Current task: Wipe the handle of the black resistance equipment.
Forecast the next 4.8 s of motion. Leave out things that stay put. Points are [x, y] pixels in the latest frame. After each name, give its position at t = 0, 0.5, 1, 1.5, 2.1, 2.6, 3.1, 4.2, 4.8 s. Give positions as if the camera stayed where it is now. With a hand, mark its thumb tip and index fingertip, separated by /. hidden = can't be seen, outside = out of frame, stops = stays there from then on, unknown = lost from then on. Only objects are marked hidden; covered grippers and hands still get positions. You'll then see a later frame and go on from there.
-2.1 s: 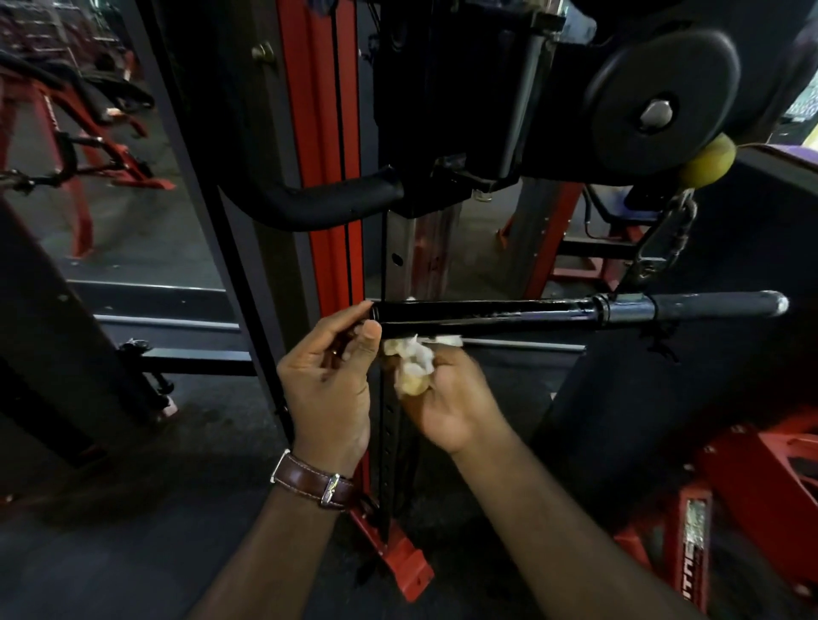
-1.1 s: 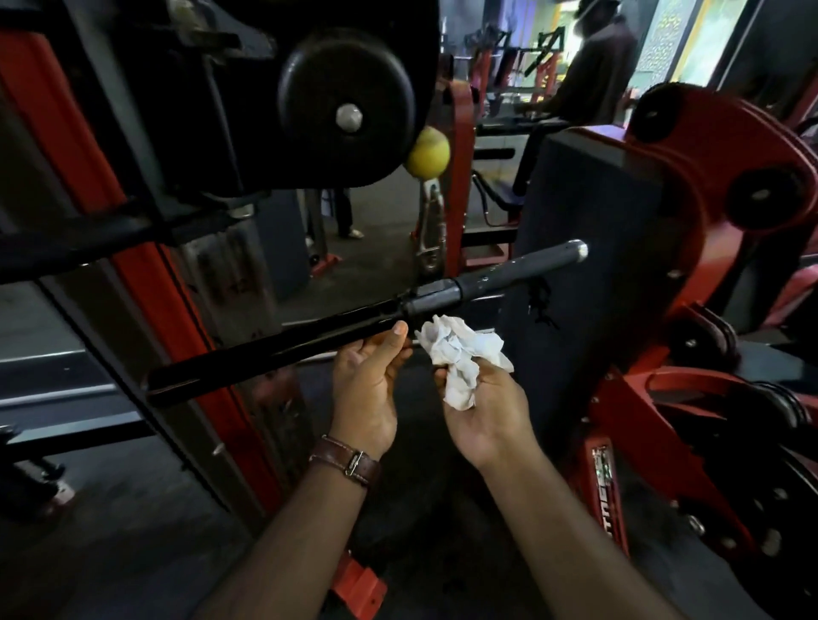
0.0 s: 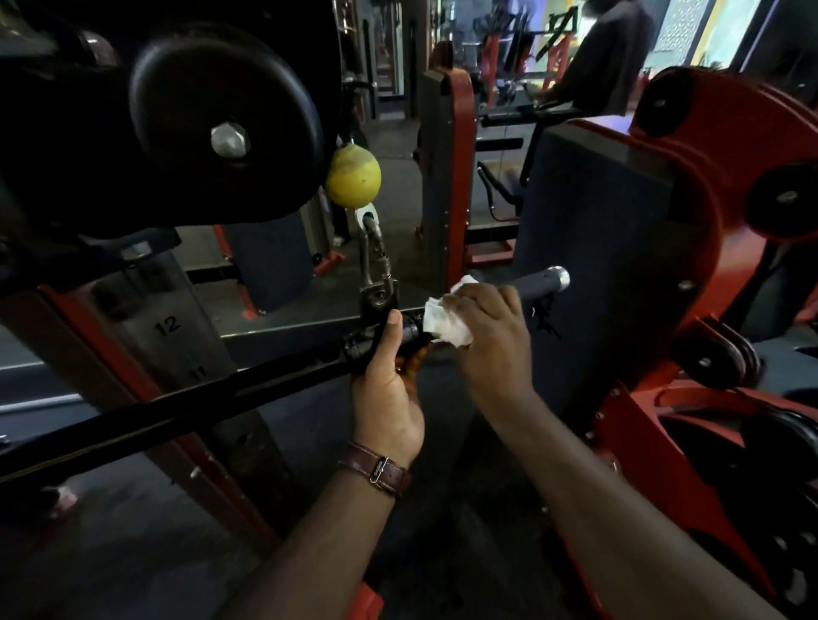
crumpled white wipe: [449, 317] [417, 328] [464, 331] [492, 293] [455, 306] [455, 280] [431, 305] [480, 307] [540, 292]
left hand: [400, 319]/[406, 311] [400, 312]/[405, 308] [417, 317]/[402, 315] [400, 319]/[382, 316] [400, 316]/[386, 313] [419, 308]/[391, 305] [419, 314]/[407, 313] [438, 301]/[401, 302] [481, 281]/[452, 285]
right hand: [440, 323]/[443, 296] [411, 333]/[406, 320] [451, 328]/[445, 318] [480, 296]/[479, 288] [449, 323]/[448, 291] [465, 295]/[458, 263] [442, 302]/[431, 290] [478, 306]/[469, 292] [526, 304]/[521, 274]

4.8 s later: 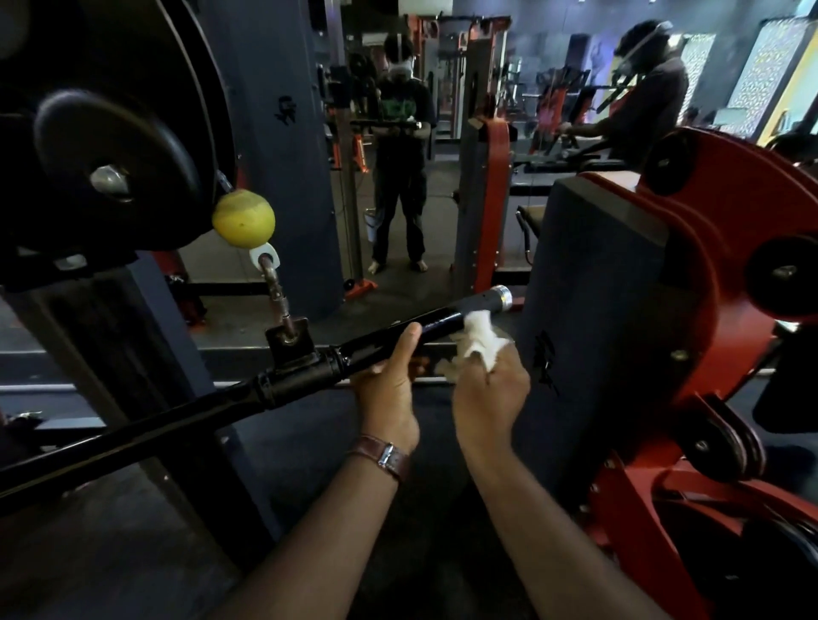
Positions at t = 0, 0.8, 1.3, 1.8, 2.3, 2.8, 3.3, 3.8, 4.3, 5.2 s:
crumpled white wipe: [479, 343] [433, 329] [509, 326] [461, 333] [541, 326] [487, 308] [521, 315] [512, 313] [502, 318] [396, 318]
black straight cable bar: [299, 377] [295, 376] [289, 381] [287, 377] [288, 385] [288, 381] [286, 382] [278, 382] [277, 386] [298, 374]
left hand: [416, 324]/[399, 324] [414, 322]/[398, 325] [412, 324]/[397, 324] [411, 321]/[393, 321] [418, 317]/[399, 314] [444, 309]/[423, 317] [449, 313]/[423, 318] [443, 317]/[418, 323] [432, 311]/[418, 323] [352, 339]/[378, 337]
right hand: [464, 353]/[462, 322] [431, 348]/[424, 317] [493, 344]/[492, 324] [472, 334]/[470, 316] [536, 338]/[525, 325] [491, 331]/[482, 302] [520, 339]/[515, 307] [506, 325]/[507, 318] [511, 340]/[507, 302] [396, 323]/[386, 310]

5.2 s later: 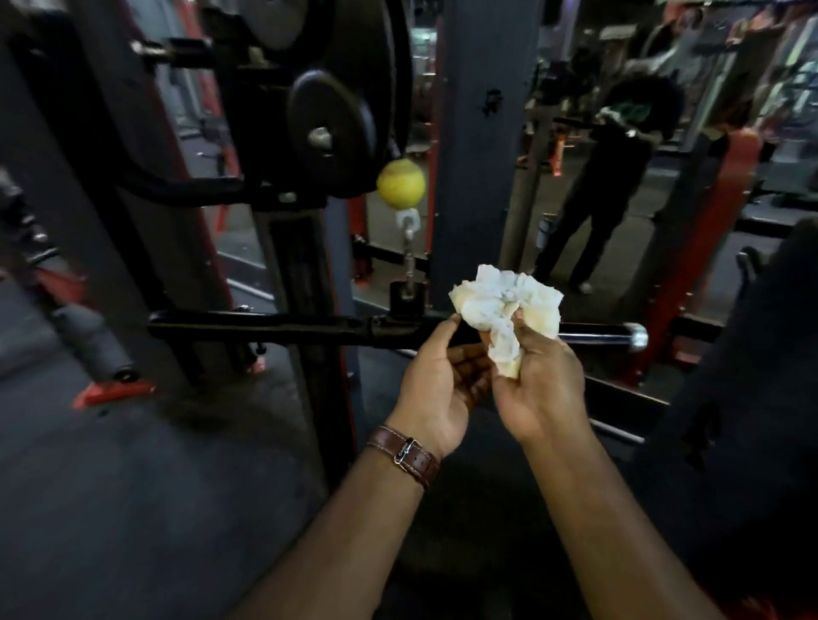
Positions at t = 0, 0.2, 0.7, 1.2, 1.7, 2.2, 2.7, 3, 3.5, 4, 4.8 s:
crumpled white wipe: [506, 311] [444, 308] [260, 252] [186, 159] [200, 177] [199, 176] [198, 174] [170, 233] [200, 198] [194, 202] [187, 173]
left hand: [458, 316]/[485, 324] [402, 312]/[430, 322] [215, 255]/[251, 263] [138, 182]/[149, 198] [150, 175]/[195, 184] [136, 168]/[191, 182] [140, 170]/[183, 181] [125, 163]/[181, 179] [123, 171]/[157, 174] [124, 169]/[176, 173] [119, 173]/[161, 179]
right hand: [504, 315]/[500, 300] [443, 313]/[441, 297] [257, 252]/[261, 234] [190, 160]/[180, 156] [191, 198]/[217, 182] [196, 191]/[209, 174] [184, 197]/[202, 177] [201, 224]/[172, 209] [212, 201]/[195, 186] [198, 202]/[188, 183] [186, 182]/[194, 178]

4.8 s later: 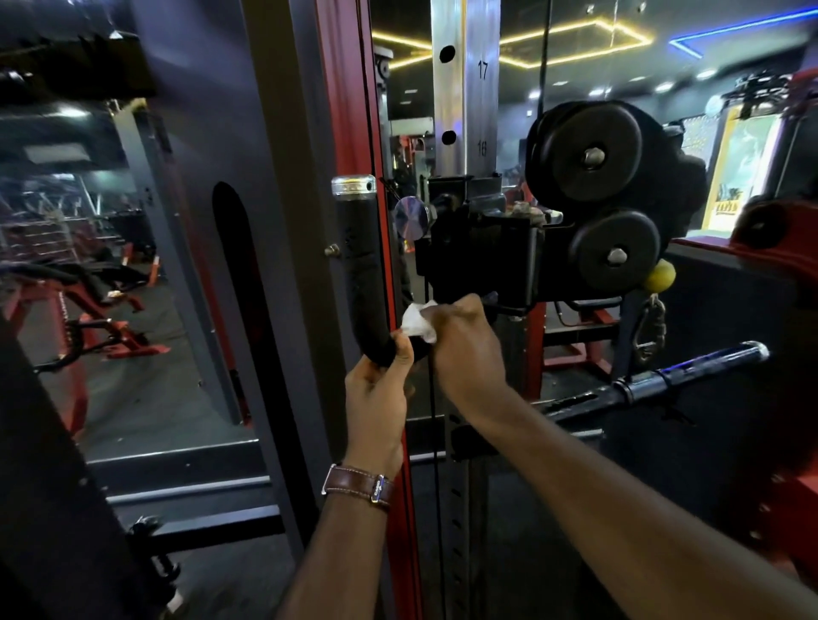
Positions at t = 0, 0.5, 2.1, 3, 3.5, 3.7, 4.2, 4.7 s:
crumpled white wipe: [418, 323] [417, 351] [422, 360] [377, 358] [362, 342] [344, 345] [392, 341] [385, 355]
left hand: [409, 341]/[419, 336] [351, 316]/[405, 310] [329, 298]/[401, 296] [334, 290]/[425, 328] [372, 297]/[417, 314] [352, 293]/[421, 318] [340, 307]/[420, 329] [361, 304]/[426, 316]
right hand: [429, 332]/[422, 327] [431, 347]/[416, 312] [438, 348]/[430, 331] [374, 365]/[368, 345] [379, 372]/[373, 326] [349, 351]/[361, 323] [388, 352]/[379, 340] [375, 336]/[375, 335]

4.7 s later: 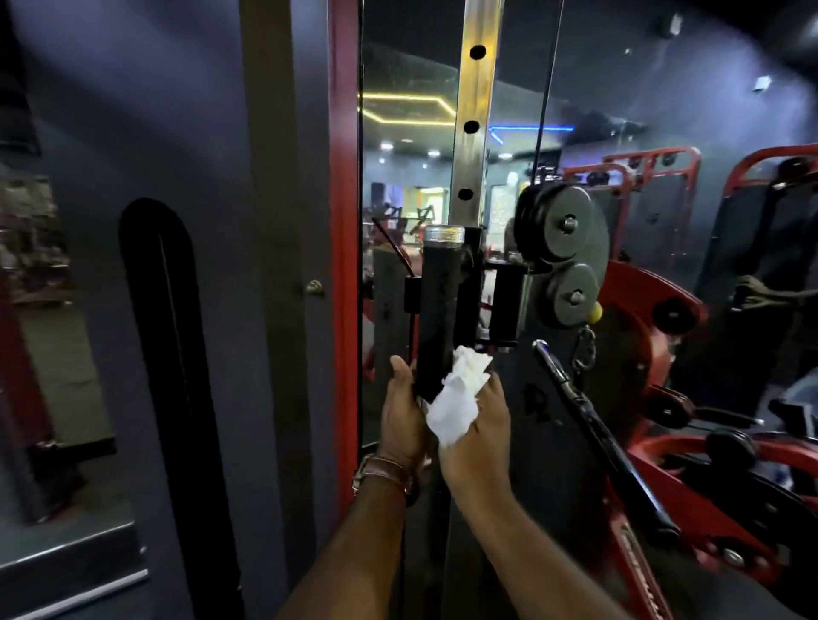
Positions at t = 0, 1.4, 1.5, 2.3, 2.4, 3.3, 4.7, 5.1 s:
crumpled white wipe: [458, 394] [419, 380] [414, 395] [393, 349] [415, 323] [468, 286] [436, 338] [444, 326]
left hand: [410, 345]/[442, 353] [412, 374]/[437, 371] [408, 381]/[433, 371] [419, 355]/[447, 342] [421, 339]/[457, 341] [423, 334]/[459, 363] [421, 371]/[440, 351] [423, 370]/[444, 351]
right hand: [444, 376]/[441, 375] [432, 378]/[435, 324] [433, 386]/[425, 335] [429, 365]/[411, 336] [433, 349]/[415, 311] [449, 271]/[440, 277] [454, 323]/[430, 330] [452, 329]/[436, 329]

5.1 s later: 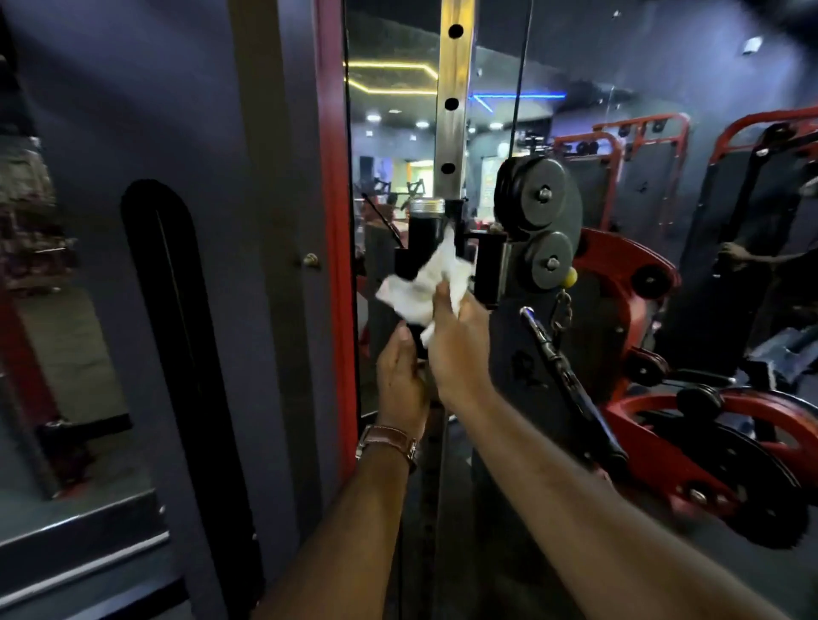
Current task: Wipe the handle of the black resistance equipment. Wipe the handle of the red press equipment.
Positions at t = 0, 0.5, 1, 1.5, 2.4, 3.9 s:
crumpled white wipe: [428, 286] [422, 295] [428, 360] outside hidden hidden
left hand: [412, 328]/[431, 311] [419, 334]/[435, 324] [396, 375]/[398, 351] outside unknown
right hand: [436, 290]/[421, 289] [435, 312]/[429, 280] [447, 363]/[462, 336] outside unknown

